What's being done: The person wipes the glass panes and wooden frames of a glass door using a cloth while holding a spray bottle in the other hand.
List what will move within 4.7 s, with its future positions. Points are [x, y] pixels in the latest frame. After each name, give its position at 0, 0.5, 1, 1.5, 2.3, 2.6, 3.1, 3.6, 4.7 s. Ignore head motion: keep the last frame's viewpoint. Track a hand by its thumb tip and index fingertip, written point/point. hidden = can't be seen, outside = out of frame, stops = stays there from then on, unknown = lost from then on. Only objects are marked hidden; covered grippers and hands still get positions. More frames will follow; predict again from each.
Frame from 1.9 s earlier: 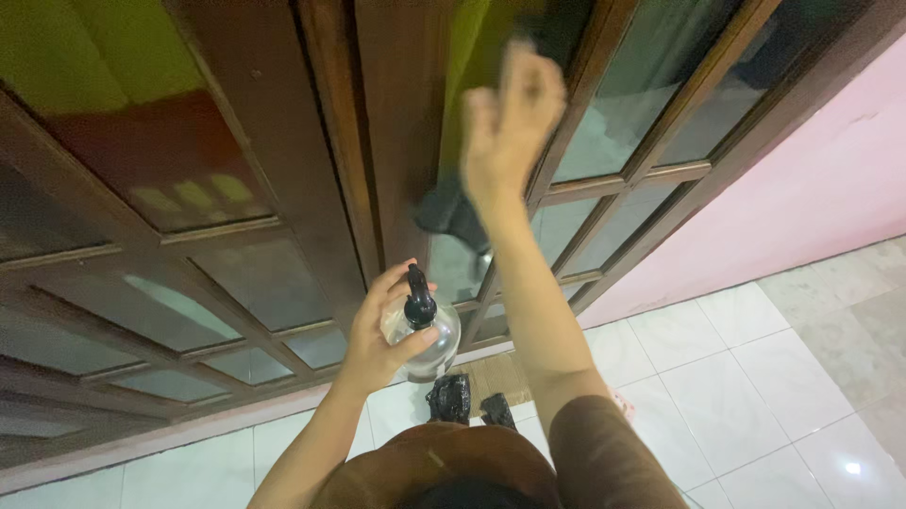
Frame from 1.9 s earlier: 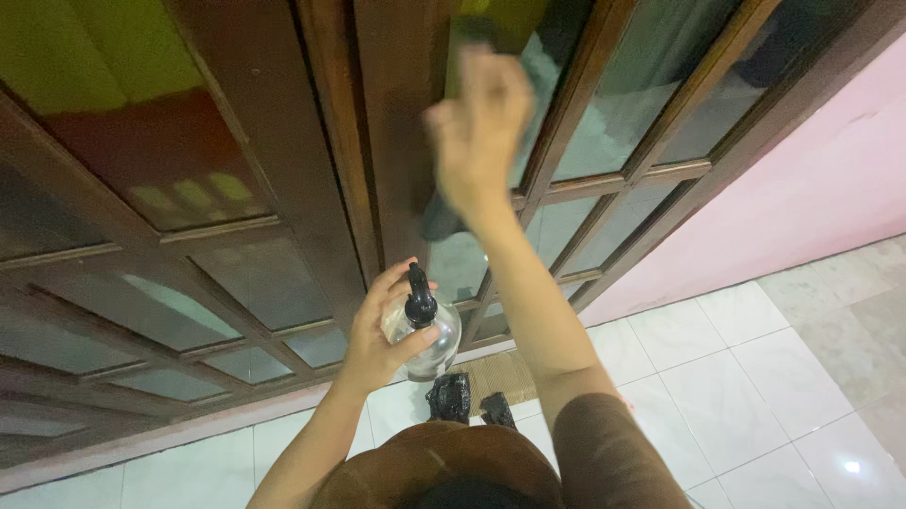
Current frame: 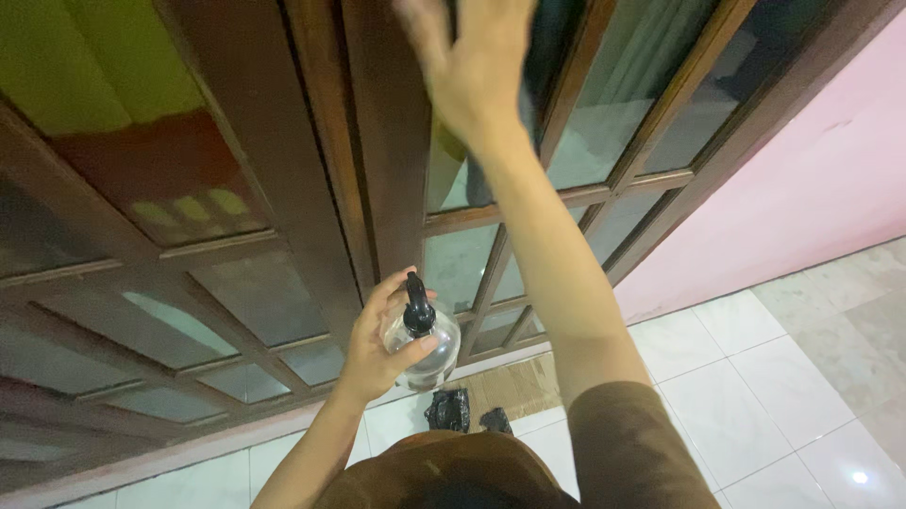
clear spray bottle with black trigger: [422, 335] [411, 337] [415, 337] [421, 335] [422, 337] [421, 335] [423, 336] [420, 339] [574, 286]
dark gray cleaning cloth: hidden hidden [471, 121] [460, 122] [452, 178] [452, 184] [487, 217] [482, 230] [602, 267]
left hand: [436, 343]/[411, 273] [423, 344]/[396, 274] [429, 346]/[402, 274] [435, 343]/[408, 272] [435, 346]/[412, 274] [432, 345]/[410, 273] [436, 348]/[414, 274] [432, 348]/[407, 274] [597, 289]/[580, 223]

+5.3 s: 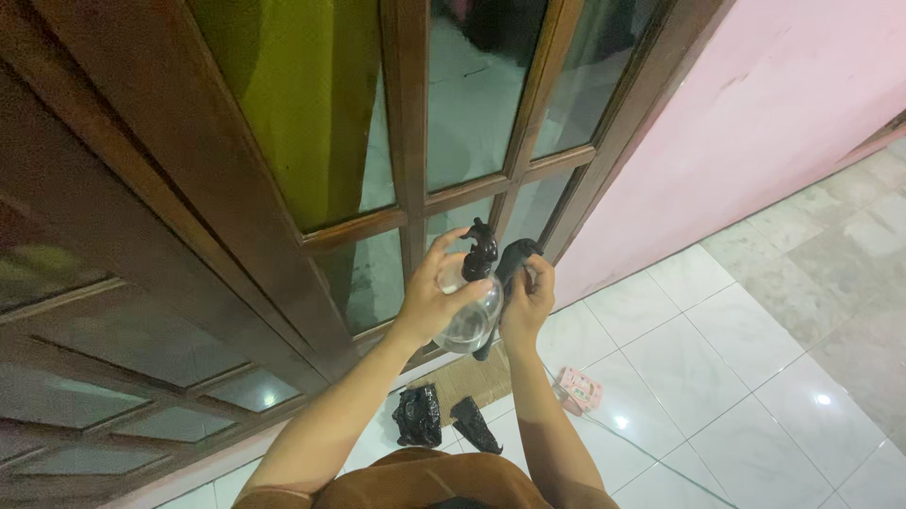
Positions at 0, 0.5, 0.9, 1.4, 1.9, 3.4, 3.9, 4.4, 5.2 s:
clear spray bottle with black trigger: [471, 293] [466, 294] [488, 172] [509, 207] [380, 339] [354, 367] [373, 372] [390, 368] [398, 372]
dark gray cleaning cloth: [510, 276] [502, 286] [504, 293] [489, 308] [447, 221] hidden [437, 127] [449, 196] [418, 233]
left hand: [488, 290]/[469, 232] [486, 293]/[463, 235] [514, 175]/[476, 91] [543, 216]/[525, 134] [397, 347]/[369, 273] [365, 374]/[342, 306] [384, 378]/[361, 311] [403, 375]/[383, 308] [409, 382]/[393, 312]
right hand: [519, 269]/[521, 259] [512, 281]/[514, 270] [525, 271]/[530, 258] [521, 273]/[525, 261] [450, 221]/[451, 210] unknown

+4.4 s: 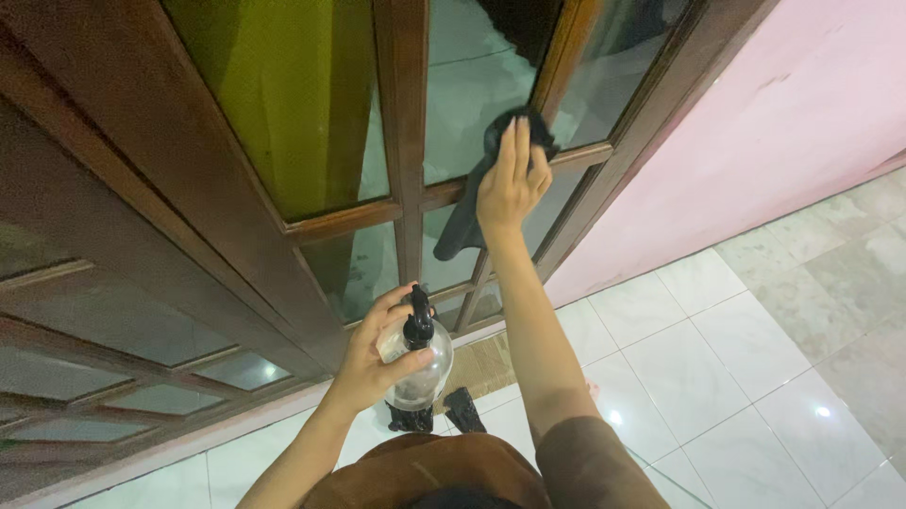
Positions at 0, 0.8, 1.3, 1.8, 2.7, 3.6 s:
dark gray cleaning cloth: [484, 181] [449, 217] [486, 200] [447, 214] [440, 179] [471, 142]
right hand: [510, 156]/[514, 128] [445, 214]/[442, 190] [490, 188]/[496, 161] [454, 180]/[453, 165] [444, 123]/[446, 110] [503, 40]/[511, 8]

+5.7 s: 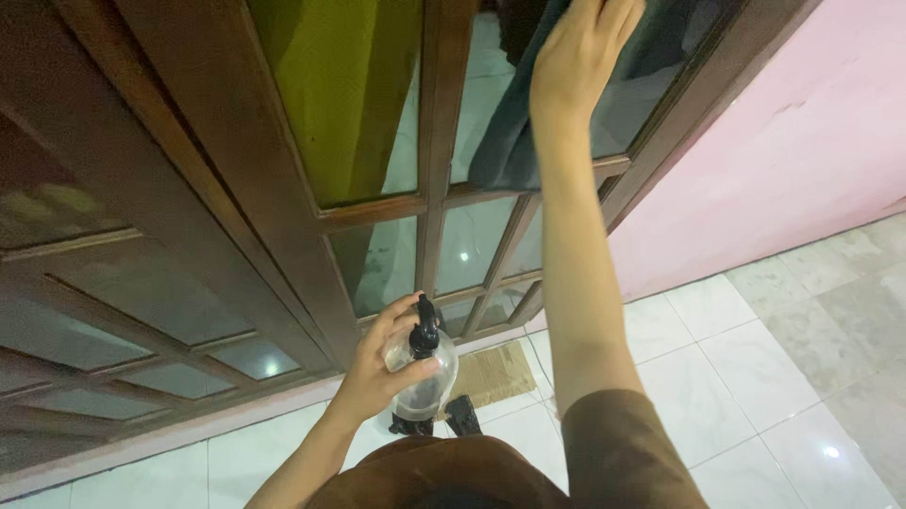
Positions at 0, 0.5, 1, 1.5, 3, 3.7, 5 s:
clear spray bottle with black trigger: [422, 359] [426, 363] [423, 364] [393, 371] [336, 406] [339, 416] [256, 416]
dark gray cleaning cloth: hidden [499, 222] [438, 231] [428, 268] [354, 345] [382, 366] [218, 157]
left hand: [435, 368]/[419, 297] [438, 371]/[422, 301] [438, 375]/[421, 303] [408, 374]/[375, 307] [327, 405]/[323, 326] [342, 410]/[354, 338] [250, 407]/[240, 338]

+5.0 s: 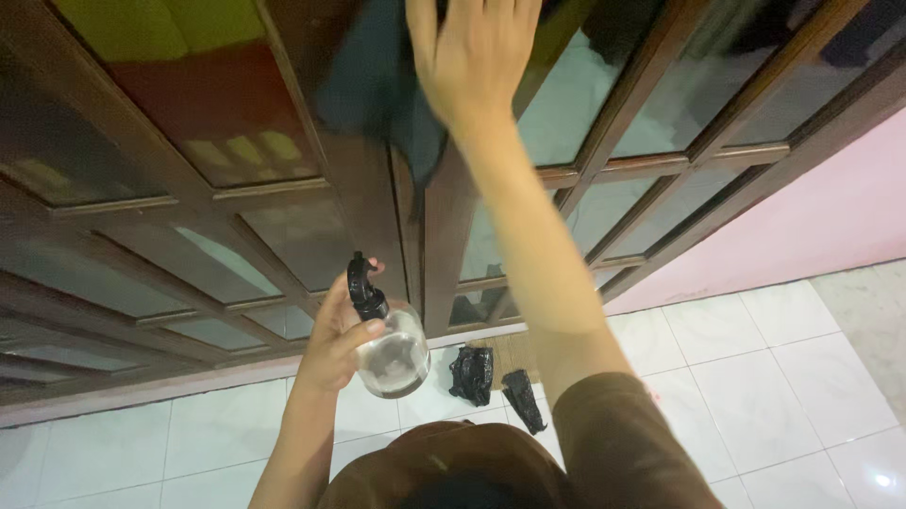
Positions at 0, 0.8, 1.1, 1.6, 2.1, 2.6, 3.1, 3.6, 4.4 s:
clear spray bottle with black trigger: [385, 335] [411, 330] [415, 330] [419, 327] [415, 327] [431, 326] [441, 330] [441, 327] [436, 321]
dark gray cleaning cloth: [385, 85] [536, 217] [501, 235] [517, 221] [534, 257] [541, 248] [595, 215] [636, 211] [672, 206]
left hand: [382, 325]/[372, 264] [405, 323]/[400, 257] [406, 323]/[396, 258] [408, 321]/[399, 256] [405, 321]/[392, 255] [420, 320]/[411, 254] [432, 323]/[423, 260] [433, 321]/[424, 258] [438, 317]/[424, 254]
right hand: [426, 39]/[469, 5] [495, 217]/[522, 207] [478, 239]/[496, 231] [474, 236]/[490, 222] [504, 243]/[525, 237] [531, 242]/[540, 233] [567, 213]/[586, 200] [629, 205]/[645, 193] [670, 194]/[698, 187]

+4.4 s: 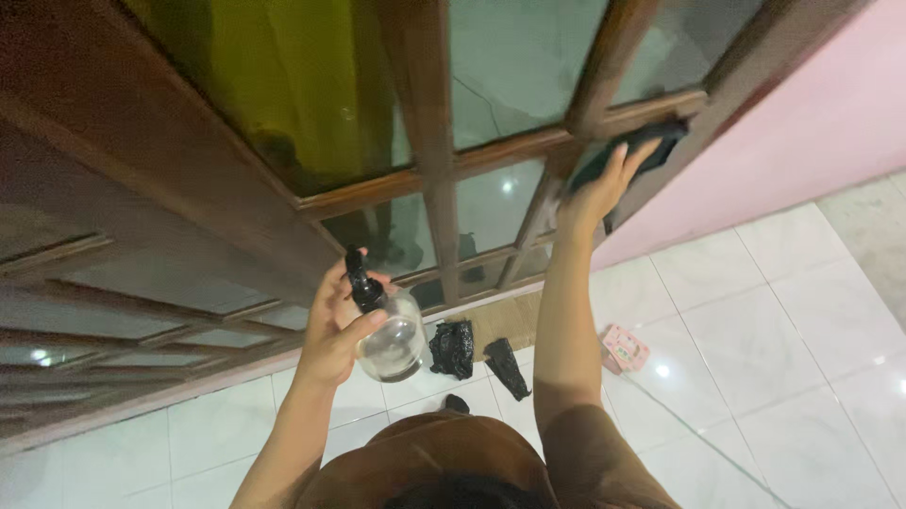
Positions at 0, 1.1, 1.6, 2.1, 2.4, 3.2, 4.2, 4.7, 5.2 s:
clear spray bottle with black trigger: [384, 322] [152, 355] [117, 359] [102, 378] [88, 355] [116, 328] outside outside outside
dark gray cleaning cloth: [626, 158] [119, 151] [289, 229] [281, 201] [276, 181] [326, 206] hidden [171, 207] [47, 103]
left hand: [384, 318]/[362, 254] [117, 347]/[95, 291] [111, 349]/[79, 285] [97, 364]/[75, 301] [108, 354]/[62, 283] [137, 317]/[73, 274] outside outside outside
right hand: [621, 147]/[653, 133] [137, 53]/[148, 12] [279, 222]/[266, 207] unknown

